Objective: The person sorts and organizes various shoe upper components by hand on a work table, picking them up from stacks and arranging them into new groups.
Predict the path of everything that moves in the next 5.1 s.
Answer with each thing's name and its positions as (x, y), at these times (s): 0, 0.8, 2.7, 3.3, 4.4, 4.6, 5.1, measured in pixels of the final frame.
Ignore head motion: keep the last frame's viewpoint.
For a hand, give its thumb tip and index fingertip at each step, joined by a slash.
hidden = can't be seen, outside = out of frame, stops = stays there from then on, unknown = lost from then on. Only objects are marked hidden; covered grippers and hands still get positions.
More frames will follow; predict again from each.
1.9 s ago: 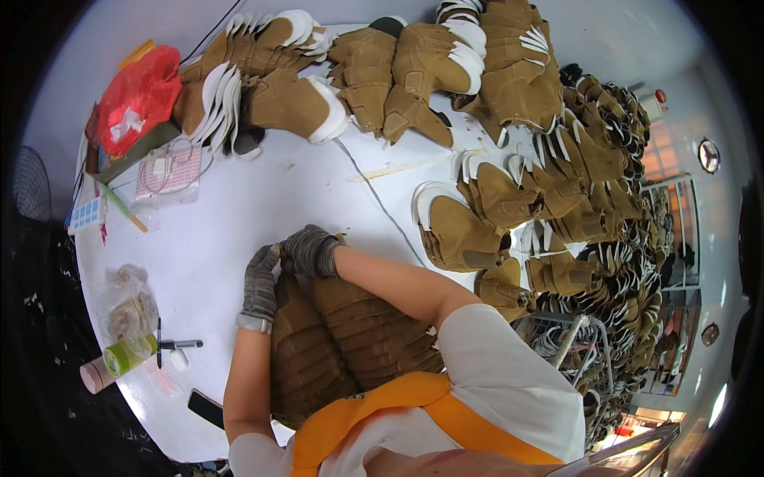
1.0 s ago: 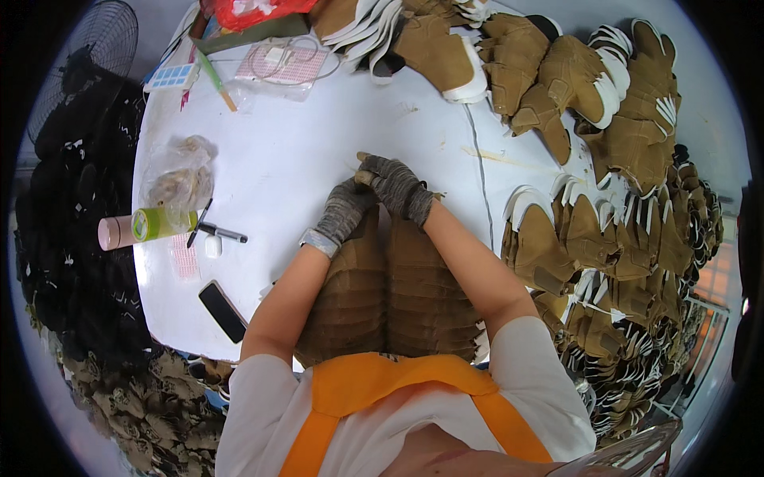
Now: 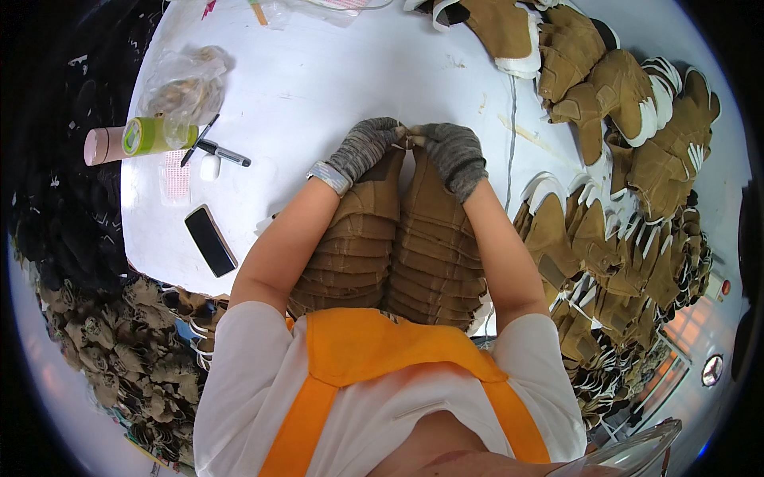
left hand: (401, 134)/(404, 137) (401, 145)/(389, 117) (404, 167)/(400, 161) (400, 154)/(399, 146) (396, 163)/(398, 151) (393, 161)/(394, 148) (397, 162)/(399, 155)
right hand: (410, 140)/(411, 129) (417, 143)/(410, 135) (416, 141)/(411, 137) (412, 129)/(427, 138) (407, 133)/(419, 139) (401, 127)/(410, 137) (393, 136)/(400, 138)

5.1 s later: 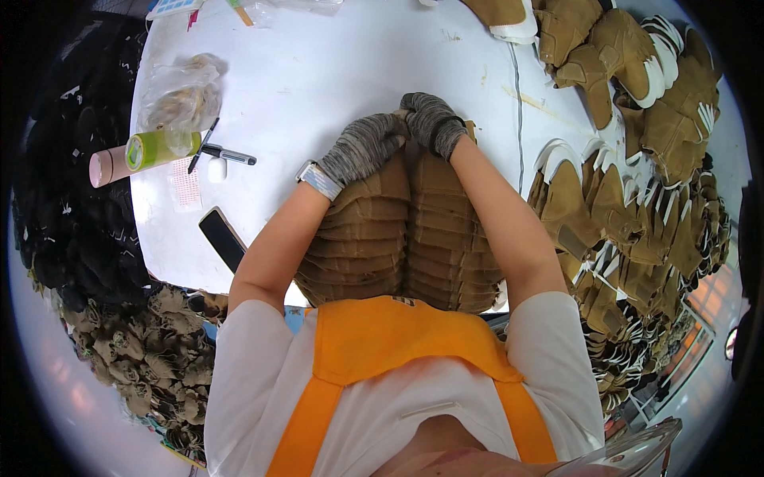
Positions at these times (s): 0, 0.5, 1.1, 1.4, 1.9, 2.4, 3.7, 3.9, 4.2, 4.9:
bundle of brown shoe uppers: (406, 229) (403, 223) (405, 224) (406, 227) (404, 230) (406, 233) (417, 291) (434, 402) (472, 404) (524, 457)
left hand: (402, 140)/(403, 133) (391, 134)/(389, 126) (398, 145)/(398, 134) (397, 144)/(399, 132) (398, 129)/(400, 122) (399, 135)/(402, 131) (369, 280)/(388, 261) (396, 299)/(409, 266) (458, 368)/(474, 336) (519, 464)/(518, 458)
right hand: (396, 115)/(404, 116) (404, 103)/(426, 114) (401, 122)/(408, 125) (398, 114)/(396, 119) (392, 104)/(391, 109) (395, 102)/(391, 108) (336, 342)/(344, 302) (410, 466)/(384, 439) (498, 454)/(515, 438) outside

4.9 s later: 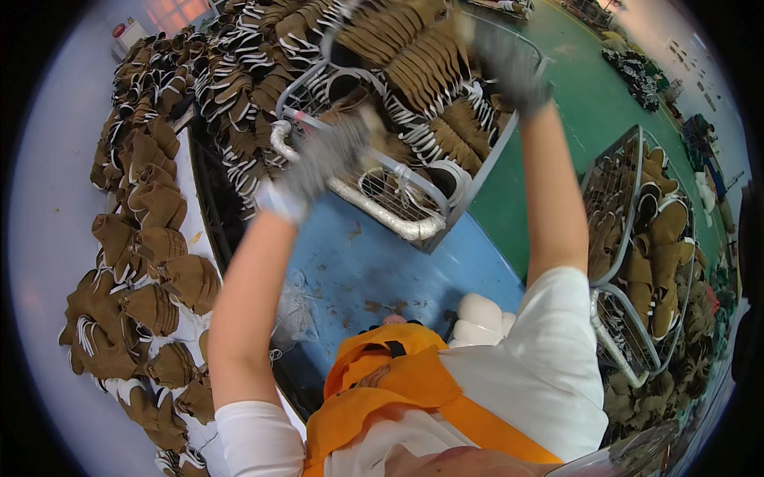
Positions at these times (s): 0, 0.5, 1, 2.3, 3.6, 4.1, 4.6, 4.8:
bundle of brown shoe uppers: (403, 54) (395, 74) hidden hidden hidden hidden hidden hidden
bundle of brown shoe uppers with white toe edges: (179, 463) (179, 463) (179, 463) outside outside outside outside outside
left hand: (357, 145)/(365, 142) (337, 366)/(336, 364) (325, 424)/(315, 420) outside outside outside outside outside
right hand: (465, 45)/(462, 48) (356, 291)/(354, 285) (317, 404)/(315, 404) outside unknown

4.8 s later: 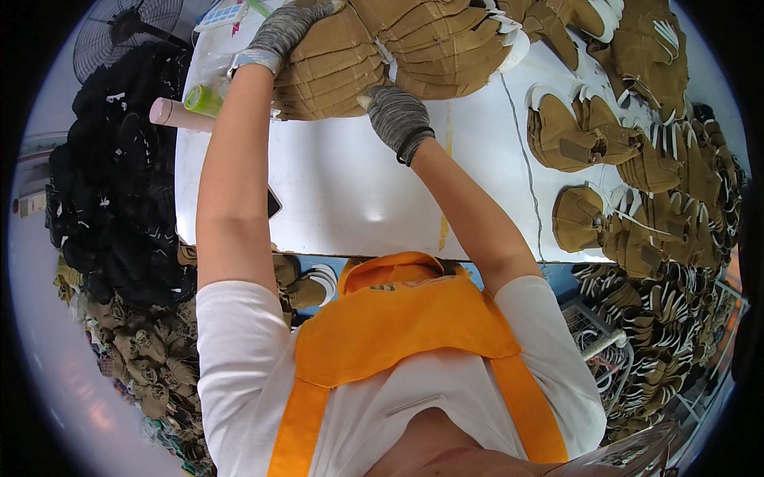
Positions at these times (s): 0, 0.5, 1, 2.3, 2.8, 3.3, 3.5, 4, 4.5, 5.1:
bundle of brown shoe uppers with white toe edges: (388, 50) (385, 50) (390, 53) (393, 39) (404, 62) (429, 147) (423, 144) (418, 135) (428, 87) (432, 76)
pink thread snips: hidden hidden (466, 207) hidden hidden hidden (523, 203) stops
left hand: outside/(336, 3) (336, 5)/(318, 8) (334, 4)/(305, 2) outside (341, 67)/(306, 40) (398, 220)/(418, 205) (365, 209)/(390, 197) (337, 153)/(334, 140) (335, 116)/(321, 113) (389, 68)/(365, 45)
right hand: (362, 104)/(376, 99) (492, 216)/(503, 199) (477, 189)/(473, 187) (373, 101)/(379, 106) (514, 185)/(518, 178) (561, 188)/(541, 180) (490, 182)/(524, 172) (466, 163)/(528, 141) (470, 117)/(526, 102) (470, 124)/(527, 111)

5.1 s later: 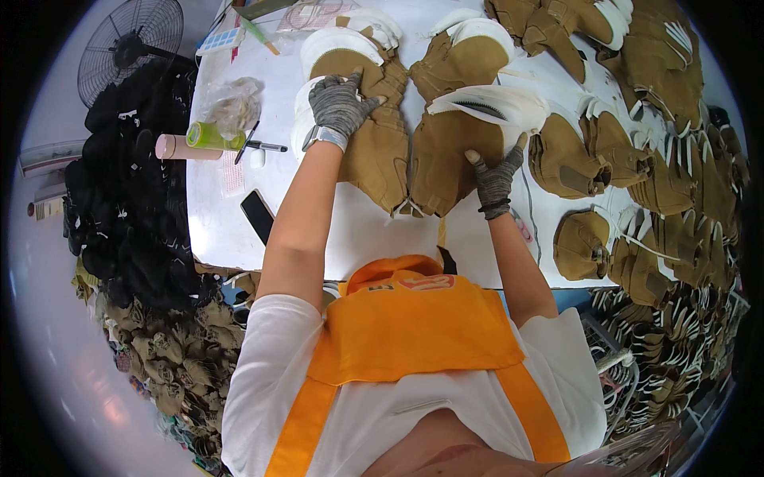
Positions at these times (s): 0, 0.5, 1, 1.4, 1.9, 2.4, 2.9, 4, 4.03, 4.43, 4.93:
left hand: (380, 98)/(356, 73) (378, 101)/(364, 98) (377, 99)/(365, 97) (375, 100)/(366, 97) (380, 101)/(374, 93) (379, 103)/(372, 96) (381, 104)/(375, 97) (376, 100)/(367, 83) (378, 100)/(368, 86) (397, 173)/(391, 143) (400, 203)/(410, 176)
right hand: (464, 154)/(526, 137) (504, 123)/(536, 108) (367, 78)/(369, 72) (368, 82)/(371, 70) (370, 83)/(368, 69) (372, 79)/(371, 71) (381, 80)/(372, 75) (486, 42)/(484, 30) (500, 61)/(502, 51) (547, 136)/(553, 130) (424, 222)/(432, 212)

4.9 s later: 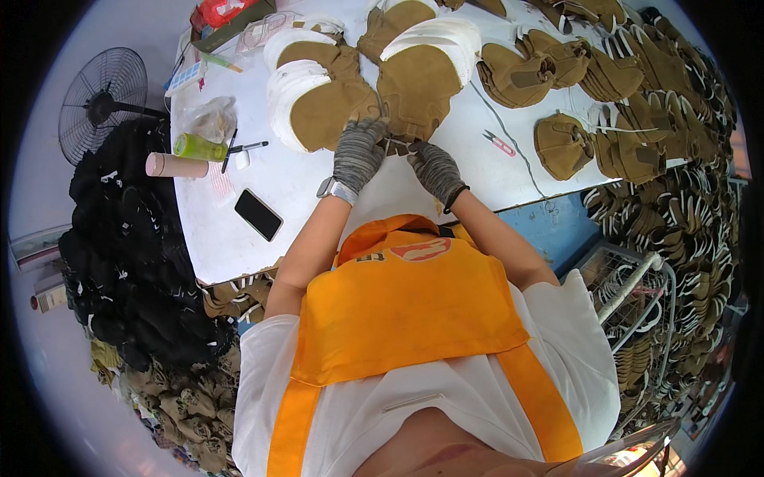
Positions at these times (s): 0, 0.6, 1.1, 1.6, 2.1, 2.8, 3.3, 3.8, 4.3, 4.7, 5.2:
bundle of brown shoe uppers with white toe edges: (372, 81) (372, 79) (373, 84) (376, 90) (406, 152) (428, 146) (426, 151) (403, 166) (405, 147) (389, 141) (391, 141)
left hand: (381, 148)/(382, 121) (378, 145)/(379, 124) (366, 149)/(374, 132) (378, 152)/(377, 141) (382, 142)/(387, 120) (376, 120)/(378, 120) (381, 127)/(375, 129) (389, 152)/(392, 141) (377, 167)/(373, 146) (379, 167)/(372, 147) (374, 162)/(368, 149)
right hand: (409, 160)/(413, 151) (401, 151)/(411, 154) (396, 161)/(398, 158) (401, 161)/(400, 165) (513, 127)/(511, 126) (491, 150)/(496, 146) (525, 132)/(519, 131) (473, 136)/(471, 111) (454, 156)/(455, 132) (432, 152)/(424, 127) (423, 150)/(410, 134)

